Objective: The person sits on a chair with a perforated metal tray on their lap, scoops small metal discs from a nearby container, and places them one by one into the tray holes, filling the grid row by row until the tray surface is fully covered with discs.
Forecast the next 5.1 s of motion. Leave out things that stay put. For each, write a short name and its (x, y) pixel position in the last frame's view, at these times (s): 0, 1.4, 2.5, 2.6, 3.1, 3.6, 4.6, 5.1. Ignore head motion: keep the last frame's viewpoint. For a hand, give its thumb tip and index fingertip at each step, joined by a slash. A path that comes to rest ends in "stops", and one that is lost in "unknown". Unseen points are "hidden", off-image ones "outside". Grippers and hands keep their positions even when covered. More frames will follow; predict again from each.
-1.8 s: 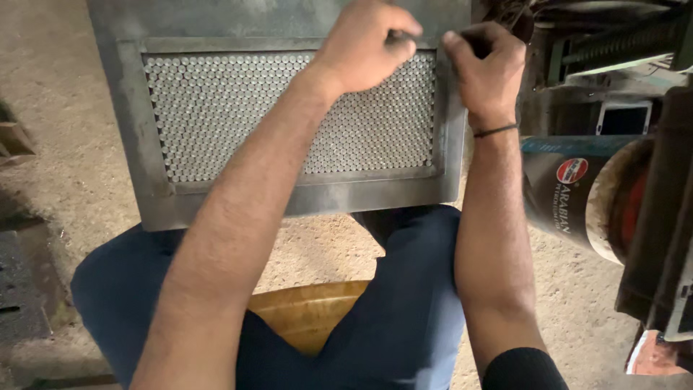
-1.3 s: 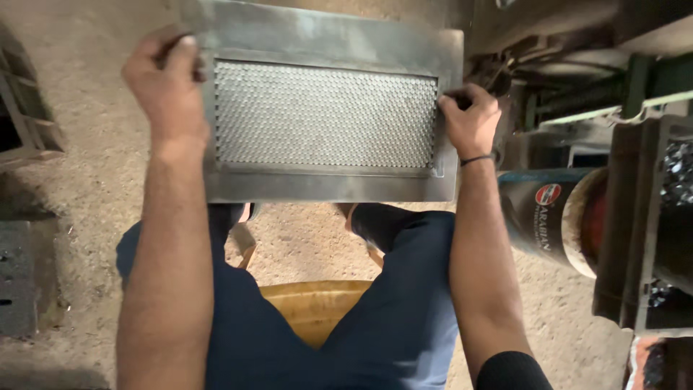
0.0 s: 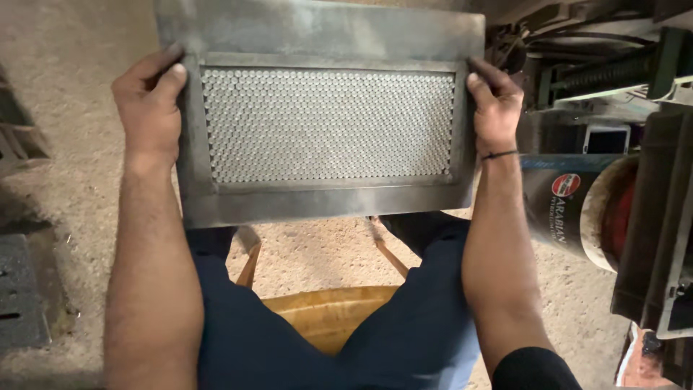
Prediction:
rectangular metal frame: (328, 126) (337, 131) (336, 136) (336, 137) (335, 138) (338, 135) (336, 137) (345, 135)
left hand: (181, 69)/(179, 50) (186, 78)/(187, 64) (182, 82)/(184, 66) (182, 82)/(183, 66) (180, 82)/(184, 68) (176, 83)/(158, 61) (183, 95)/(180, 101) (185, 95)/(183, 101)
right hand: (473, 79)/(476, 62) (483, 85)/(480, 71) (482, 86)/(478, 72) (482, 86)/(476, 72) (484, 87)/(478, 74) (493, 100)/(497, 103) (483, 103)/(486, 121) (504, 89)/(500, 109)

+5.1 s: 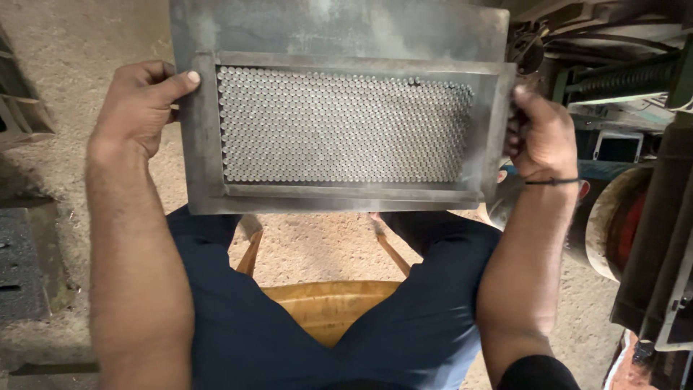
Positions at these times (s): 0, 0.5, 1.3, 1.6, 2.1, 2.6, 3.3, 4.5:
rectangular metal frame: (355, 128) (370, 131) outside (572, 225) (536, 261) (543, 256) (607, 283) (472, 242)
left hand: (194, 77)/(191, 83) (194, 74)/(195, 78) (428, 72)/(410, 56) (464, 56)/(442, 39) (462, 46)/(415, 62) (472, 54)/(425, 64) (482, 82)/(469, 62) (177, 176)/(162, 148)
right hand: (522, 89)/(516, 110) (563, 72)/(518, 124) outside (634, 204)/(613, 222) (563, 235)/(558, 236) (569, 233)/(574, 234) (676, 303)/(673, 302) (445, 267)/(445, 261)

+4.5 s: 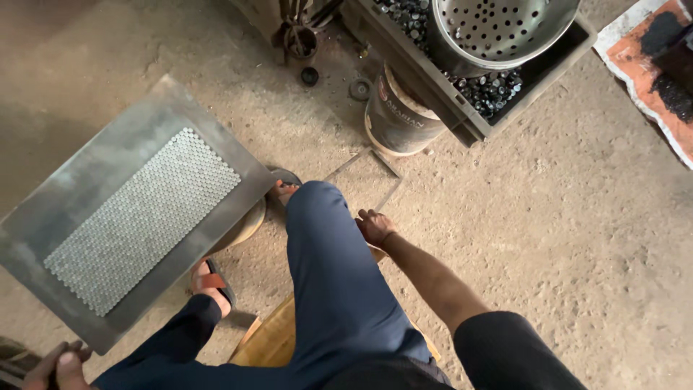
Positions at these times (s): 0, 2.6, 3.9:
rectangular metal frame: (360, 190) (401, 141) (401, 141)
perforated steel sieve bowl: (504, 22) outside outside
left hand: (63, 341)/(49, 332) (238, 245)/(233, 238) (120, 315)/(114, 311)
right hand: (350, 225)/(349, 221) outside outside

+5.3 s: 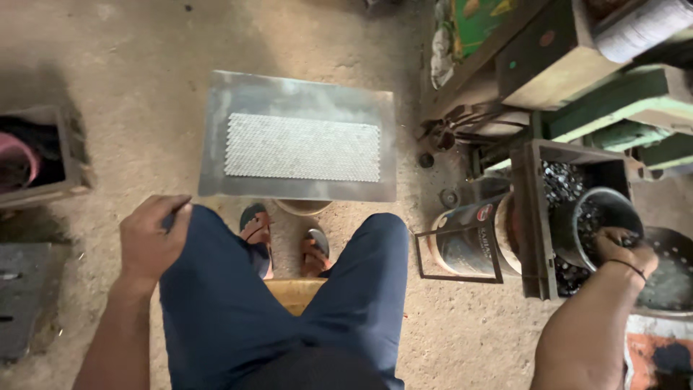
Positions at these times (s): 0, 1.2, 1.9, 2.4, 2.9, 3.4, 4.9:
handful of small metal discs: (617, 238) (280, 94) (298, 92) stops
left hand: (188, 204)/(188, 196) (279, 100)/(282, 96) (287, 96)/(287, 89) (283, 94)/(285, 92) (283, 94)/(283, 90) (289, 96)/(287, 96) (277, 103)/(272, 104)
right hand: (660, 235)/(645, 226) (284, 96)/(287, 91) (321, 98)/(319, 92) (327, 96)/(324, 90) (326, 97)/(328, 93) (337, 100)/(340, 98) (340, 105)/(341, 101)

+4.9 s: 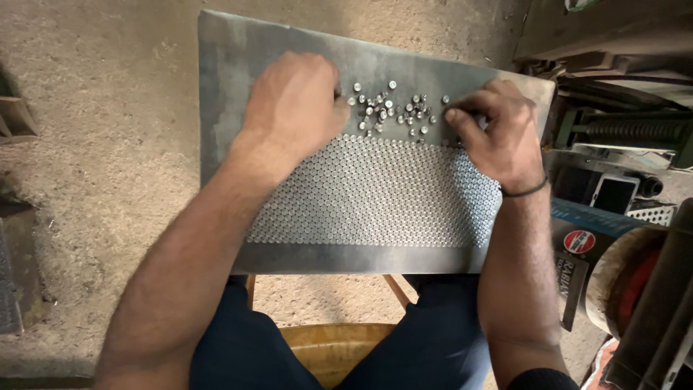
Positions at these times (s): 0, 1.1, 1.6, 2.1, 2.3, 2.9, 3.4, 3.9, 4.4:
left hand: (339, 101)/(327, 97) (363, 114)/(357, 112) (363, 116)/(361, 116) (362, 114)/(356, 110) (364, 106)/(357, 103) (378, 107)/(370, 101) (367, 107)/(366, 100) (378, 106)/(372, 103) (372, 114)/(364, 104)
right hand: (455, 110)/(457, 102) (430, 130)/(432, 122) (429, 132)/(435, 126) (424, 124)/(431, 121) (427, 127)/(433, 122) (423, 120)/(429, 115) (412, 122)/(417, 109) (418, 116)/(418, 113) (449, 94)/(448, 85)

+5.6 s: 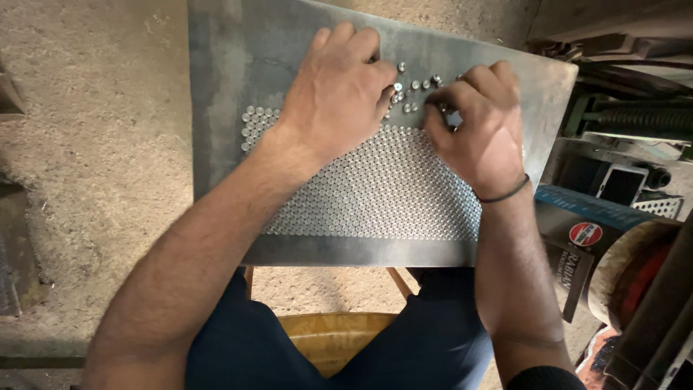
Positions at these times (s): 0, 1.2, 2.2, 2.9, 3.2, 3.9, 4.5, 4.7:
left hand: (390, 92)/(385, 84) (384, 87)/(380, 86) (393, 91)/(383, 84) (384, 83)/(382, 77) (397, 94)/(397, 88) (382, 72)/(377, 69) (362, 61)/(358, 56) (367, 79)/(364, 73)
right hand: (436, 110)/(438, 103) (465, 89)/(469, 81) (459, 97)/(463, 93) (454, 111)/(461, 100) (464, 101)/(467, 98) (500, 88)/(489, 71) (485, 113)/(491, 111) (483, 119)/(491, 115)

